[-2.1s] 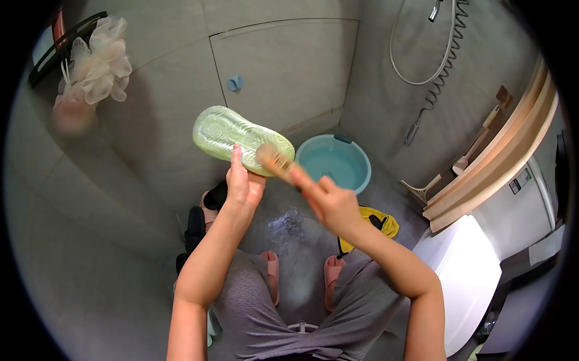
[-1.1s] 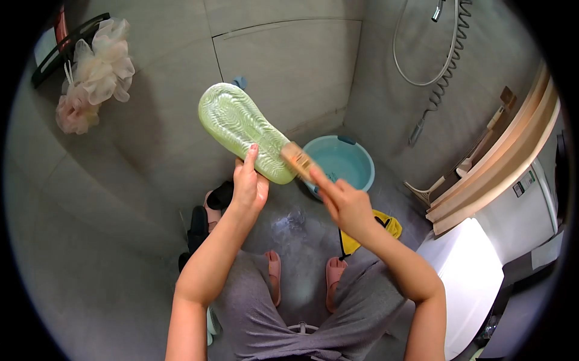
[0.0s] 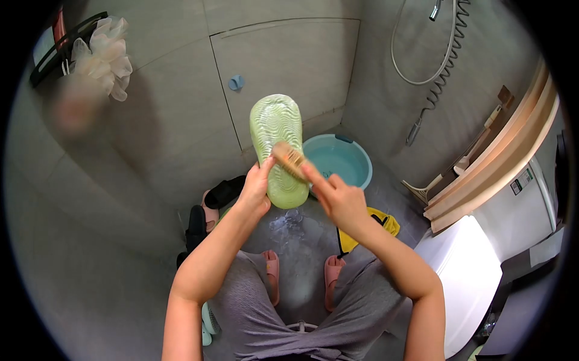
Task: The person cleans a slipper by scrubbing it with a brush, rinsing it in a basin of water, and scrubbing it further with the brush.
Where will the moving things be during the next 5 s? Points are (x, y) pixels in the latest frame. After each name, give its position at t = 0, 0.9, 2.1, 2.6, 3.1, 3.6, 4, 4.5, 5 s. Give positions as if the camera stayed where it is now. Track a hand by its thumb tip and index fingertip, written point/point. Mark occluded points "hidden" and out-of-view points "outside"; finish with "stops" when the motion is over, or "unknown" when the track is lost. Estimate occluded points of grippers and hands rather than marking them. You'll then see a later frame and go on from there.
green slipper: (279, 151) (293, 149) (283, 142) (286, 146) (268, 150) (249, 150) (255, 145) (267, 135) (287, 137)
wooden scrub brush: (293, 163) (312, 174) (311, 171) (314, 162) (301, 177) (315, 155) (325, 142) (316, 159) (317, 168)
left hand: (271, 154)/(280, 154) (282, 158)/(292, 153) (277, 153)/(282, 149) (281, 153)/(286, 149) (274, 152)/(270, 148) (267, 142)/(260, 142) (273, 140)/(267, 138) (261, 141)/(266, 138) (264, 148)/(281, 143)
right hand: (317, 191)/(306, 167) (328, 206)/(324, 178) (327, 202)/(324, 173) (325, 198)/(324, 168) (320, 213)/(314, 184) (329, 191)/(330, 161) (332, 184)/(334, 153) (331, 198)/(332, 170) (339, 201)/(334, 177)

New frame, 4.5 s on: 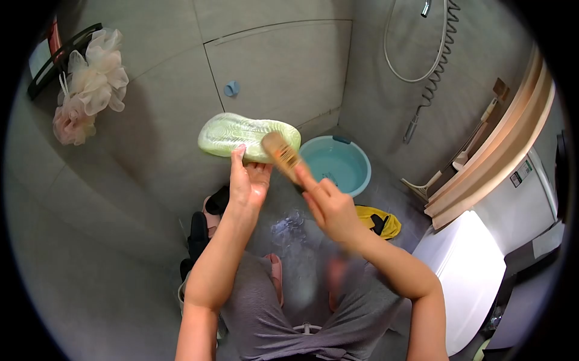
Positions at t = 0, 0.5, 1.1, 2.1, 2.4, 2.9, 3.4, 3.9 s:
green slipper: (248, 138) (267, 139) (293, 153) (293, 170) (291, 170) (295, 176) (294, 167) (298, 155)
wooden scrub brush: (286, 158) (286, 166) (281, 188) (294, 174) (296, 177) (299, 166) (327, 142) (303, 165)
left hand: (241, 144)/(248, 141) (246, 151)/(262, 146) (260, 151)/(277, 167) (275, 162)/(286, 169) (276, 166)/(284, 174) (281, 176)/(279, 169) (292, 190)/(284, 159) (294, 193)/(271, 146)
right hand: (305, 196)/(299, 168) (313, 199)/(302, 175) (314, 215)/(298, 195) (321, 199)/(308, 178) (320, 203)/(308, 182) (319, 196)/(307, 175) (337, 172)/(335, 146) (328, 187)/(323, 162)

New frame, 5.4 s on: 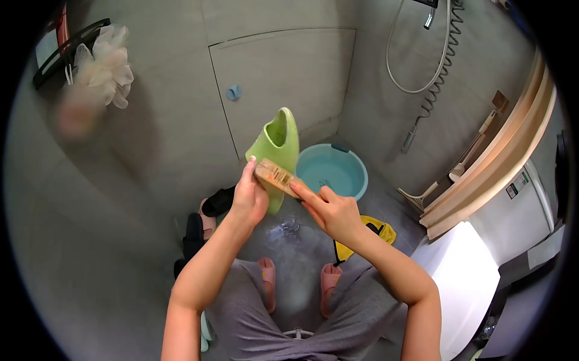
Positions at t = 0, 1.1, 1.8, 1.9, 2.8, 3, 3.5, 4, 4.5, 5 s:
green slipper: (274, 155) (277, 168) (275, 168) (276, 170) (275, 171) (274, 172) (261, 172) (261, 174) (260, 171) (260, 165)
wooden scrub brush: (280, 180) (282, 169) (296, 153) (296, 158) (281, 162) (270, 176) (305, 146) (293, 159) (282, 167) (309, 138)
left hand: (251, 157)/(263, 152) (248, 156)/(278, 148) (251, 158)/(276, 149) (251, 159)/(276, 151) (241, 157)/(285, 151) (243, 157)/(285, 152) (290, 186)/(295, 178) (293, 191)/(295, 179) (291, 184)/(293, 177) (282, 175)/(286, 168)
right hand: (308, 205)/(294, 184) (300, 203)/(286, 180) (311, 188)/(304, 160) (308, 195)/(302, 166) (301, 196)/(292, 167) (295, 212)/(284, 185) (322, 180)/(317, 153) (313, 194)/(304, 167) (301, 199)/(291, 174) (320, 171)/(318, 142)

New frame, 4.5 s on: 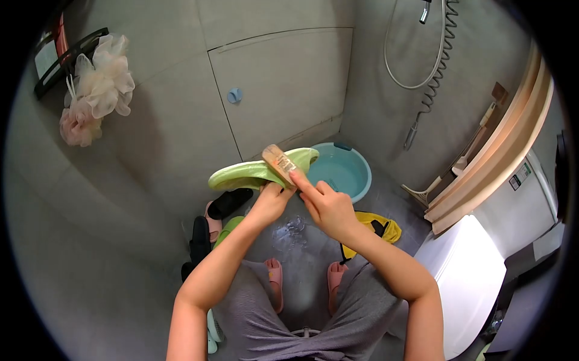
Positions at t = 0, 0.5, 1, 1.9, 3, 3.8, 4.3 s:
green slipper: (263, 171) (263, 166) (269, 166) (253, 173) (263, 180) (249, 172) (247, 168)
wooden scrub brush: (284, 167) (310, 138) (305, 146) (299, 181) (295, 195) (292, 196) (302, 181)
left hand: (294, 184)/(296, 177) (285, 175)/(289, 168) (276, 166)/(282, 159) (266, 160)/(256, 155) (271, 164)/(264, 162) (262, 159)/(255, 158) (265, 160)/(258, 160)
right hand: (304, 198)/(294, 174) (322, 169)/(319, 141) (320, 178)/(316, 150) (319, 199)/(302, 184) (311, 207)/(296, 194) (316, 212)/(301, 197) (322, 201)/(309, 184)

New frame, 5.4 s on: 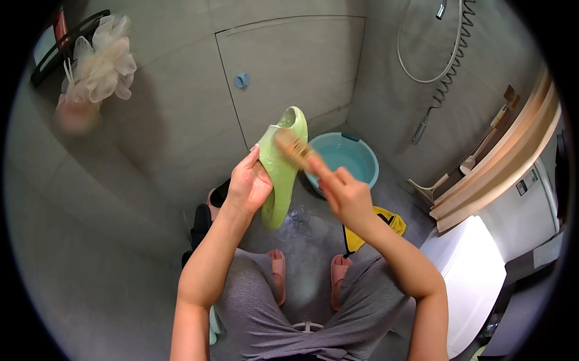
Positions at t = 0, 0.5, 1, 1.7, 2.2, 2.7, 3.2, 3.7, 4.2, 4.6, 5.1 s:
green slipper: (281, 165) (281, 162) (287, 169) (294, 167) (291, 172) (296, 175) (304, 162) (337, 160) (335, 175) (337, 178) (354, 171)
wooden scrub brush: (298, 152) (279, 188) (325, 134) (283, 182) (289, 161) (321, 130) (359, 134) (385, 159) (384, 174) (380, 178) (385, 180)
left hand: (255, 144)/(273, 139) (252, 144)/(270, 138) (269, 147)/(283, 143) (261, 140)/(290, 147) (269, 152)/(292, 143) (277, 148)/(297, 145) (296, 156)/(299, 152) (343, 163)/(341, 160) (343, 174)/(339, 174) (344, 184)/(337, 170) (351, 156)/(349, 163)
right hand: (321, 185)/(312, 159) (318, 203)/(301, 185) (338, 173)/(330, 150) (315, 207)/(298, 189) (311, 197)/(302, 172) (332, 169)/(332, 138) (365, 153)/(370, 132) (385, 171)/(390, 166) (378, 183)/(378, 188) stops

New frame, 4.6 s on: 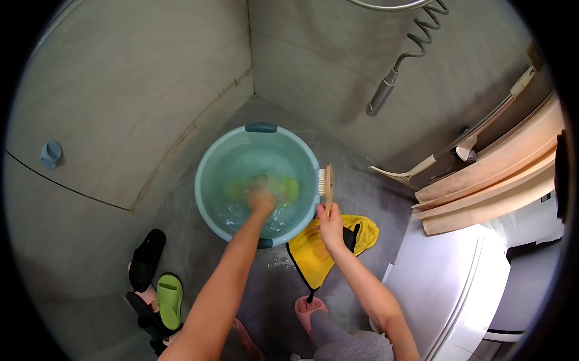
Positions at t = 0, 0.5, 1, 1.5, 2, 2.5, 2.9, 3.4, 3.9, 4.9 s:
green slipper: (262, 190) (283, 179) (265, 184) (280, 190) (292, 154) (267, 179) (270, 188) (297, 164) (209, 108) (195, 192)
wooden scrub brush: (327, 187) (336, 184) (341, 184) (340, 183) (340, 182) (341, 182) (340, 182) (341, 182) (342, 181) (345, 177)
left hand: (276, 196)/(259, 179) (271, 159)/(272, 166) (280, 187)/(272, 180) (292, 194)/(282, 189) (278, 143)/(284, 146) (277, 170)/(271, 165) (288, 190)/(279, 182) (292, 153)/(294, 151) (187, 108)/(200, 99) (169, 307)/(169, 285)
right hand: (319, 206)/(321, 207) (325, 201)/(325, 199) (332, 201)/(332, 199) (332, 200)/(334, 198) (331, 201)/(334, 197) (332, 200)/(337, 198) (332, 201)/(337, 198) (332, 201)/(337, 198) (332, 201)/(336, 196) (336, 197)/(340, 193)

